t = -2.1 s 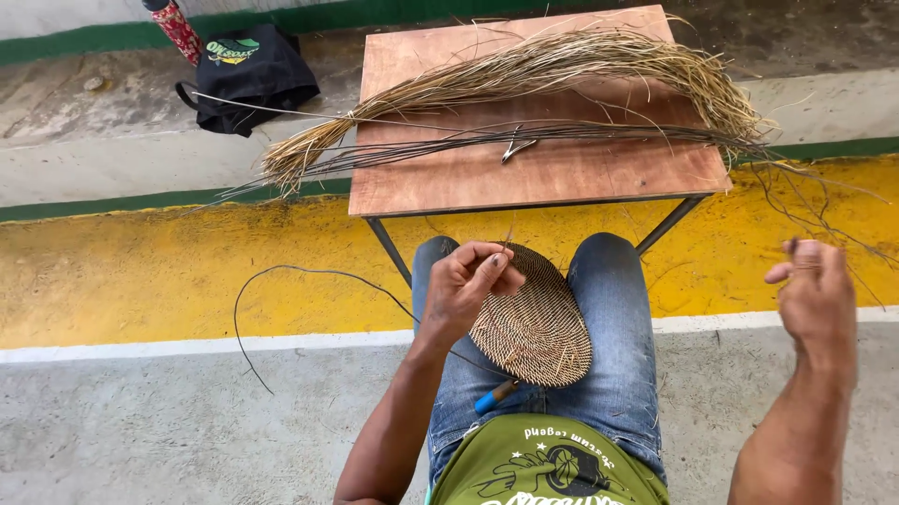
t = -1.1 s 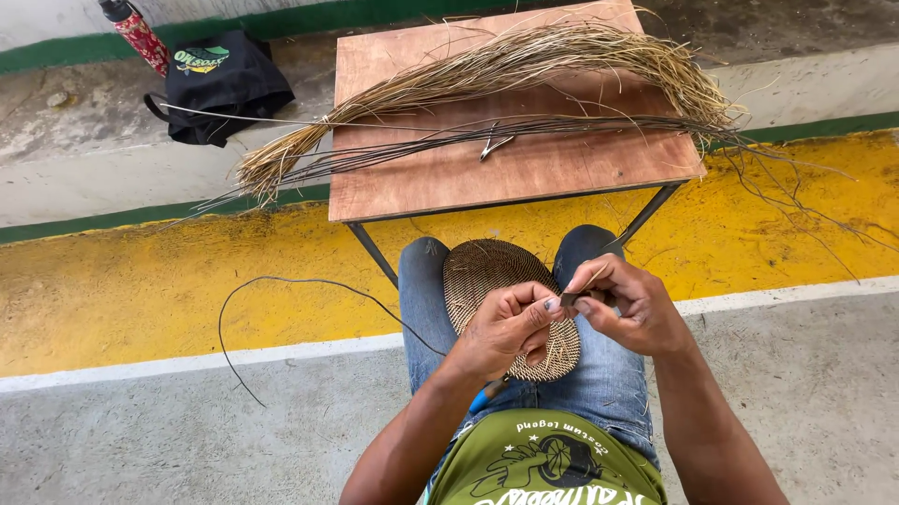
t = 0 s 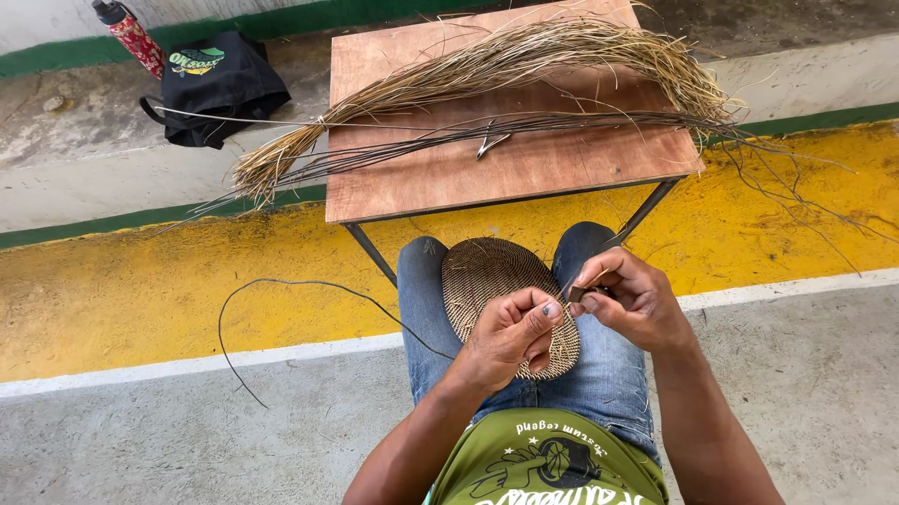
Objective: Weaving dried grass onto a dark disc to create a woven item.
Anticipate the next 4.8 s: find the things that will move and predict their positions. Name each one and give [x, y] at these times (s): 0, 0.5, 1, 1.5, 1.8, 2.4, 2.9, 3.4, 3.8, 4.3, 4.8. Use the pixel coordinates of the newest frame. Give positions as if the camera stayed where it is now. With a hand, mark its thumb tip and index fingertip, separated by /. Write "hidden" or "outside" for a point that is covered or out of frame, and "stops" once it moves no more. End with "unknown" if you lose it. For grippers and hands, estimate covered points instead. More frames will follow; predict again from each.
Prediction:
oval woven disc: [506, 300] [506, 300] [506, 300] [506, 300] [506, 300] [506, 300] [506, 300] [506, 300] [506, 300] [506, 300] [561, 292]
small wooden-handled knife: [591, 293] [637, 277] [585, 295] [598, 290] [646, 267] [550, 292] [557, 180] [518, 156] [542, 151] stops
blue-handled awl: [486, 395] [486, 395] [486, 395] [486, 395] [486, 395] [486, 395] [486, 395] [486, 395] [486, 395] [486, 395] [564, 342]
single dried grass strand: [565, 293] [561, 296] [559, 304] [564, 307] [528, 277] [535, 297] [511, 267] [506, 267] [531, 285] [753, 176] [700, 220]
left hand: [549, 304]/[558, 318] [536, 305]/[545, 320] [546, 301]/[552, 318] [541, 309]/[549, 324] [507, 292]/[514, 308] [535, 303]/[530, 305] [492, 290]/[498, 303] [491, 289]/[494, 303] [519, 291]/[516, 294] [479, 357]/[495, 350] [550, 290]/[555, 274]
right hand: [588, 298]/[585, 282] [645, 269]/[638, 255] [577, 300]/[572, 281] [604, 294]/[600, 281] [651, 258]/[645, 246] [555, 295]/[550, 287] [545, 189]/[549, 169] [511, 161]/[509, 146] [543, 286]/[540, 279] [747, 221]/[734, 221] [713, 272]/[692, 270]

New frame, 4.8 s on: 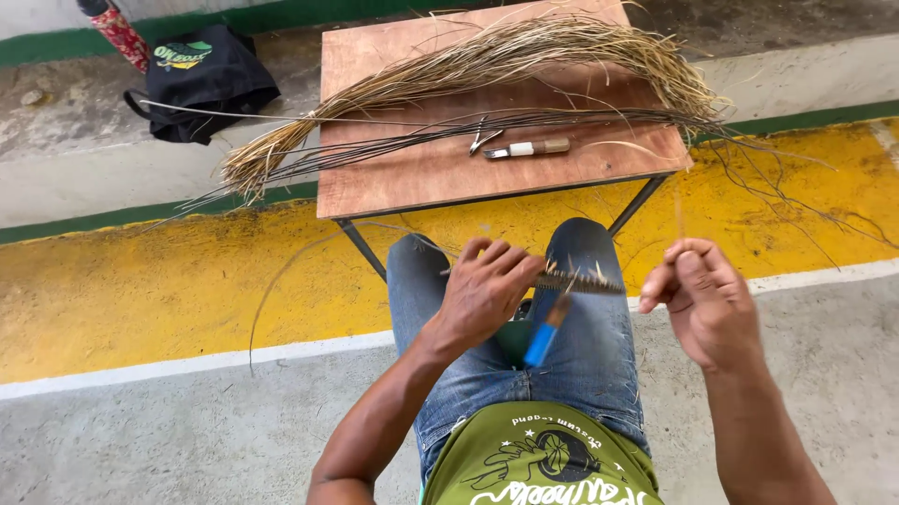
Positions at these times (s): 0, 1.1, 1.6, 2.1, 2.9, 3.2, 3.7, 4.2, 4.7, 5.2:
oval woven disc: [545, 279] [541, 258] [540, 281] [536, 283] [535, 283] [536, 283] [536, 282] [536, 261] [530, 260] [530, 268]
blue-handled awl: [549, 328] [569, 351] [636, 278] [645, 305] [649, 306] [652, 309] [646, 312] [650, 271] [689, 314] [695, 326]
single dried grass strand: [678, 210] [466, 232] [527, 236] [542, 235] [559, 281] [560, 274] [546, 258] [595, 212] [671, 293] [606, 236]
left hand: [536, 280]/[540, 265] [563, 242]/[563, 227] [557, 274]/[569, 258] [565, 289]/[586, 272] [565, 292]/[575, 279] [566, 291]/[574, 274] [563, 289]/[572, 269] [566, 242]/[586, 225] [578, 239]/[577, 231] [573, 260]/[577, 250]
right hand: [692, 260]/[672, 259] [556, 322]/[549, 319] [601, 261]/[596, 245] [608, 266]/[598, 258] [614, 259]/[610, 244] [617, 263]/[611, 251] [602, 271]/[593, 266] [614, 252]/[621, 240] [702, 301]/[706, 303] [726, 256]/[719, 233]

